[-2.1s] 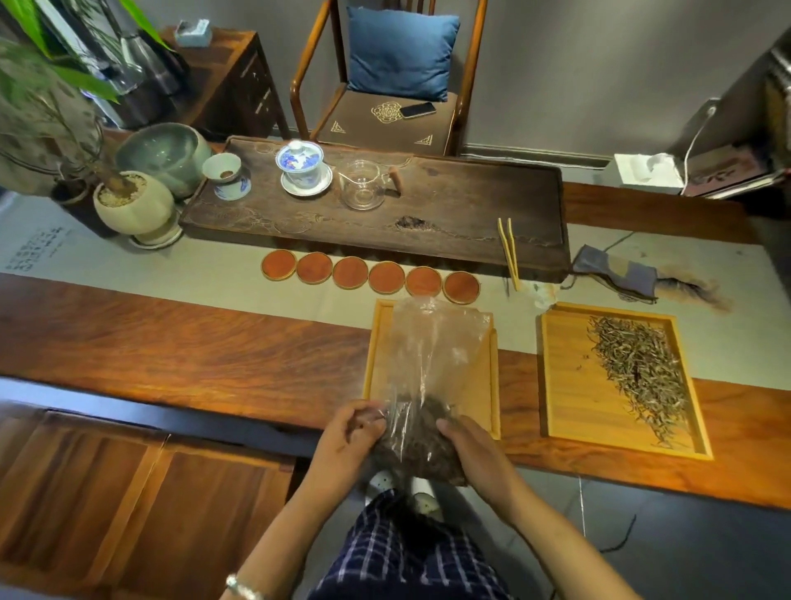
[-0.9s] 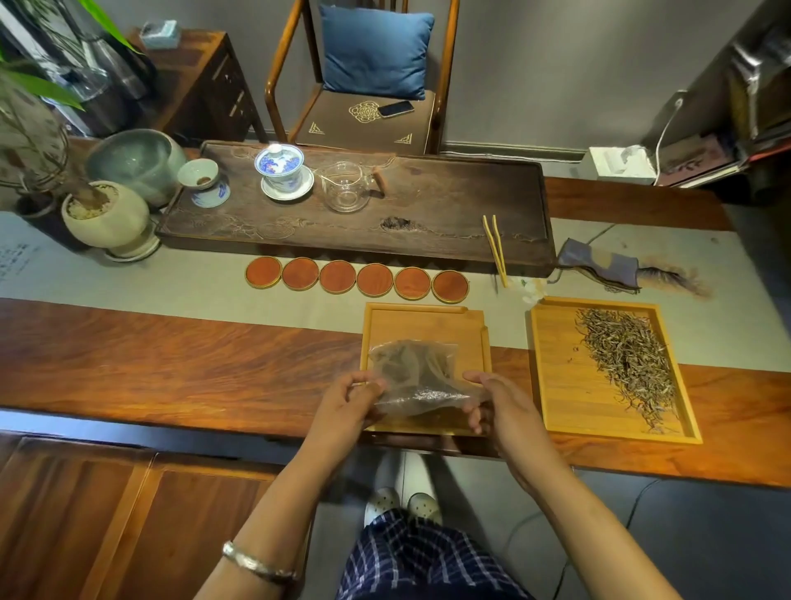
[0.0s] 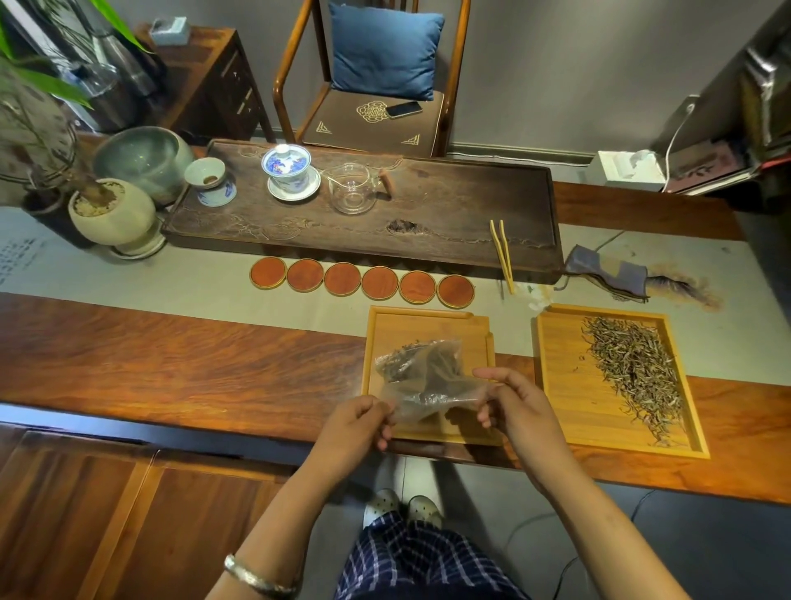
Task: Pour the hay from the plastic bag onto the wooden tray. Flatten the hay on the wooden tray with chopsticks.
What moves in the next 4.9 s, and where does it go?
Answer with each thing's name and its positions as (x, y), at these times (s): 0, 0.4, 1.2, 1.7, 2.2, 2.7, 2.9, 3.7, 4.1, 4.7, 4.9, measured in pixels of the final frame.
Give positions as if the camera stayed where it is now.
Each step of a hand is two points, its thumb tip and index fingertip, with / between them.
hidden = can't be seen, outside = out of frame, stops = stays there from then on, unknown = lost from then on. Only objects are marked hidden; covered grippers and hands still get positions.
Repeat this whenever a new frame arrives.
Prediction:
clear plastic bag: (426, 384) (424, 372) (424, 369) (426, 365) (433, 362) (432, 348) (416, 331) (269, 365) (274, 358) stops
pile of dark dried hay: (419, 370) (418, 373) (420, 375) (422, 382) (427, 399) (424, 399) (423, 389) stops
left hand: (388, 403)/(394, 424) (385, 362)/(385, 375) (357, 344)/(374, 363) (357, 330)/(374, 353) (365, 318)/(380, 343) (364, 312)/(379, 337) (341, 314)/(354, 337) (209, 418)/(201, 436) (210, 414)/(194, 435) (364, 359)/(363, 357) (369, 363)/(366, 352)
right hand: (490, 386)/(470, 373) (477, 381)/(474, 363) (487, 360)/(484, 350) (493, 345)/(486, 334) (509, 333)/(498, 325) (511, 332)/(502, 320) (488, 335)/(478, 304) (296, 455)/(282, 414) (298, 444)/(282, 406) (498, 257)/(514, 248) (490, 242)/(518, 236)

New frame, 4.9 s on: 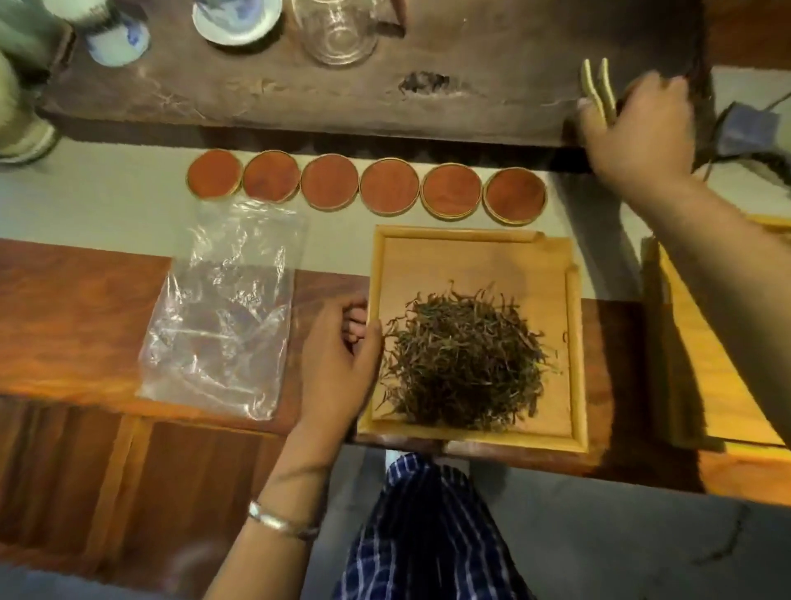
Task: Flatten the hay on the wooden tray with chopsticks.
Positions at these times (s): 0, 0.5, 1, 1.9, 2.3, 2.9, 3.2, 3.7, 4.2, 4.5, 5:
bamboo chopstick tongs: (604, 118) (616, 124) (505, 385) (502, 376) (472, 390) (450, 415) (492, 429) (563, 439) (568, 430) (460, 365) (444, 354)
right hand: (589, 97)/(642, 83) (612, 139)/(624, 126) (500, 401)/(501, 377) (492, 388)/(495, 369) (468, 406)/(473, 384) (444, 437)/(449, 411) (486, 452)/(491, 425) (557, 463)/(564, 441) (563, 447)/(569, 427) (455, 379)/(458, 355) (437, 361)/(441, 348)

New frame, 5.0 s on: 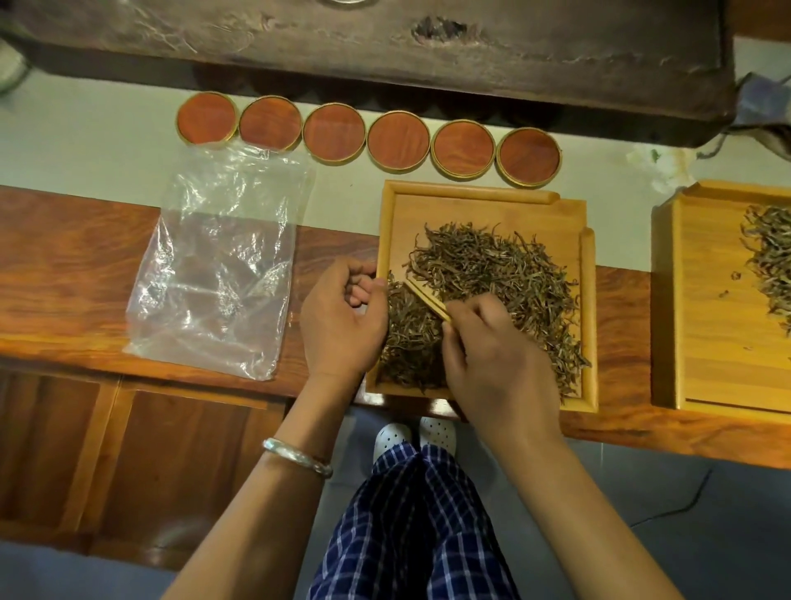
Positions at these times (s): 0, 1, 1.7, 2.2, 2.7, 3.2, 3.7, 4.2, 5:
pile of dark dried hay: (476, 310) (471, 304) (467, 296) (463, 296) (463, 294) (473, 290) stops
bamboo chopstick tongs: (451, 318) (452, 288) (469, 277) (490, 258) (512, 255) (483, 345) (510, 339) (536, 404) (566, 294)
right hand: (448, 320)/(451, 309) (447, 292)/(454, 276) (464, 279)/(471, 262) (486, 263)/(493, 244) (510, 264)/(514, 243) (485, 358)/(486, 334) (509, 354)/(510, 332) (535, 423)/(535, 396) (563, 302)/(567, 282)

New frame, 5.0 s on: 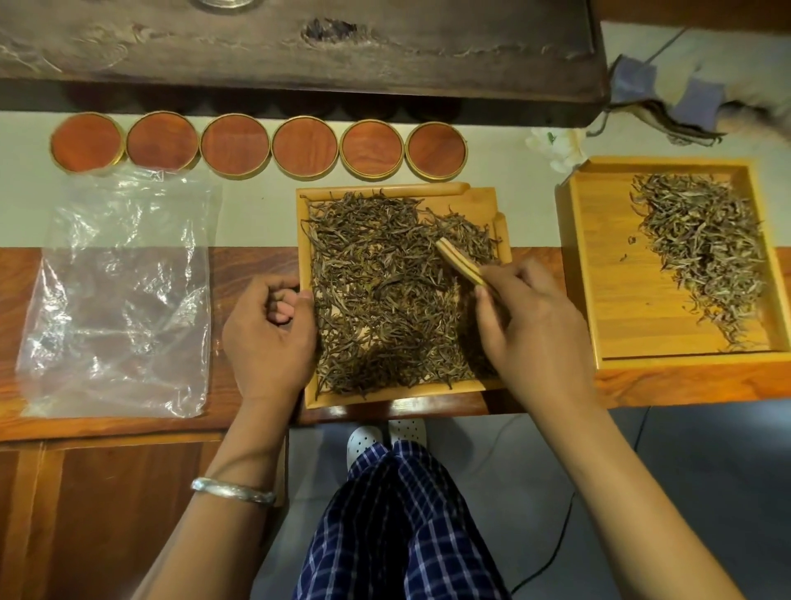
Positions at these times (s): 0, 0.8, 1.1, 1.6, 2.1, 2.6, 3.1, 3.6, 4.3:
bamboo chopstick tongs: (483, 280) (485, 318) (476, 337) (497, 340) (500, 259) (475, 254) (459, 269) (469, 325) (501, 289)
right hand: (481, 288)/(483, 268) (482, 328)/(480, 306) (476, 349)/(476, 326) (494, 350)/(493, 327) (503, 262)/(499, 245) (472, 254)/(470, 238) (459, 277)/(454, 258) (467, 338)/(465, 315) (501, 296)/(500, 277)

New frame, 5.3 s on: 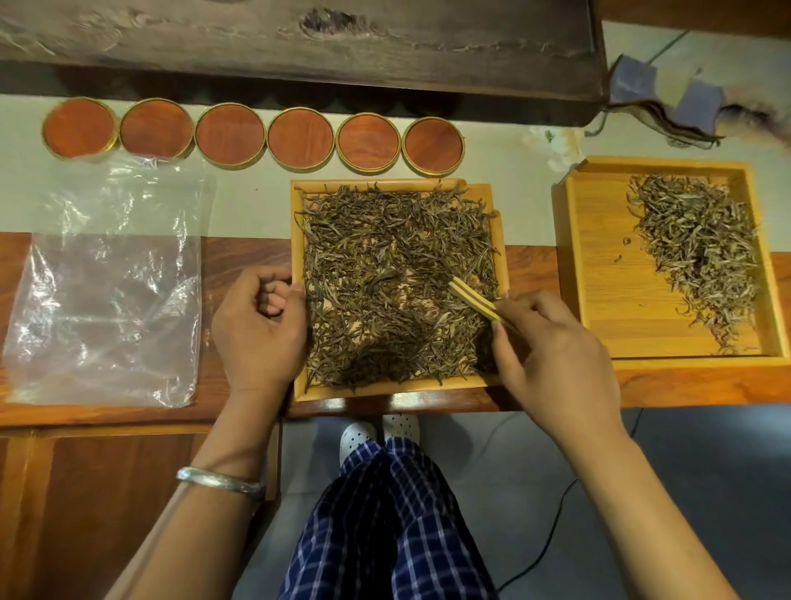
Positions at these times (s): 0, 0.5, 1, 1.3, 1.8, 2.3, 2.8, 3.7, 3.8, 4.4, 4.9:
bamboo chopstick tongs: (497, 314) (476, 307) (428, 320) (438, 317) (463, 253) (470, 244) (480, 230) (427, 265) (407, 287) (402, 325) (421, 338)
right hand: (498, 325)/(497, 301) (475, 321)/(474, 298) (426, 333)/(428, 313) (436, 330)/(436, 309) (462, 257)/(462, 238) (470, 245)/(473, 230) (482, 232)/(483, 216) (426, 270)/(426, 252) (404, 293)/(403, 274) (397, 334)/(399, 318) (418, 346)/(417, 326)

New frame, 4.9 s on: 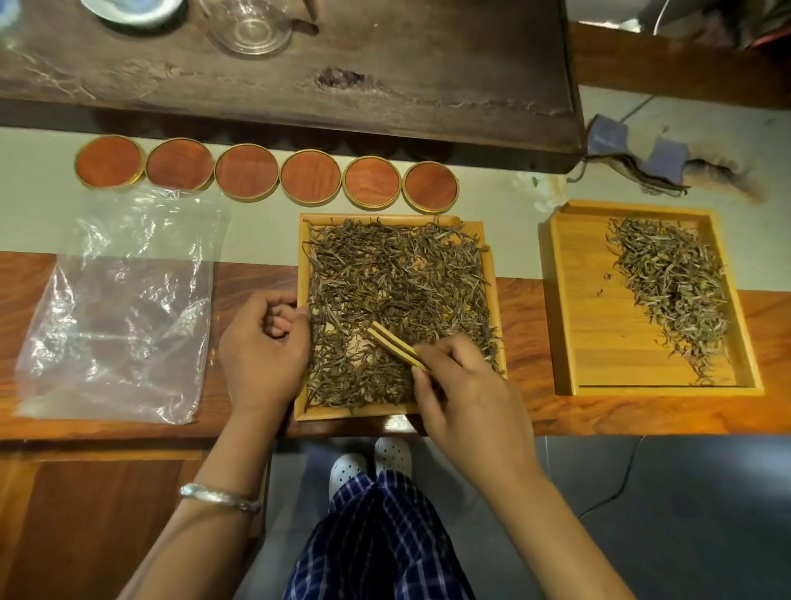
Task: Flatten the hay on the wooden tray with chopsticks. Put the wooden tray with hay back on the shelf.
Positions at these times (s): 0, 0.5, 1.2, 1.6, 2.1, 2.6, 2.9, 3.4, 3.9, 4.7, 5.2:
bamboo chopstick tongs: (418, 360) (417, 373) (389, 397) (396, 389) (414, 374) (518, 386) (525, 394) (530, 176) (500, 129) stops
right hand: (414, 368)/(413, 349) (412, 376)/(409, 356) (386, 405)/(384, 386) (393, 396)/(391, 377) (412, 383)/(412, 364) (519, 402)/(518, 379) (525, 412)/(526, 386) (521, 153)/(526, 152) (488, 109)/(504, 112) (536, 304)/(526, 298) (504, 307)/(479, 311)

